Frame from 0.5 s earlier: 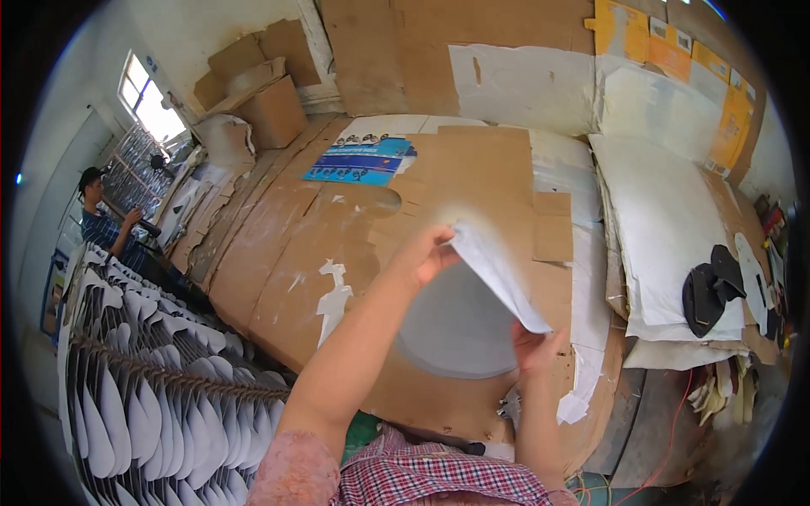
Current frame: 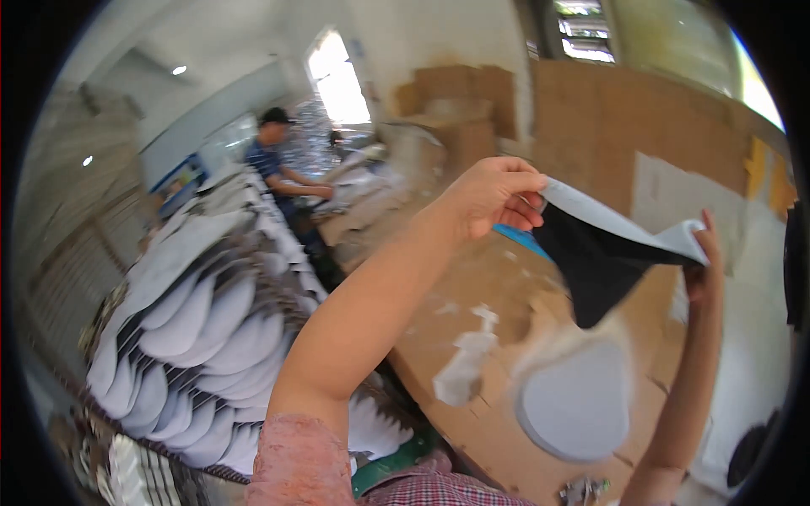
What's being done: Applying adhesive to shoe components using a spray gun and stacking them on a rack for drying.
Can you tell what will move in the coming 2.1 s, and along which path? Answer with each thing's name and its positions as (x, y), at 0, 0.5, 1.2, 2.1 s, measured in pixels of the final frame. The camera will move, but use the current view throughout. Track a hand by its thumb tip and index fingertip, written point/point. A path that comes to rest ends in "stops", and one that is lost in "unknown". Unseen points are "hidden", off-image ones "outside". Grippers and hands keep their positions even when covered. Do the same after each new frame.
white and black fabric shoe piece: (607, 250) (301, 112) (182, 189) (218, 185)
left hand: (537, 178)/(535, 182) (207, 116)/(203, 129) (130, 186)/(129, 189) (339, 332)/(346, 310)
right hand: (694, 232)/(698, 212) (378, 13)/outside (270, 175)/(281, 163) (604, 487)/(619, 479)

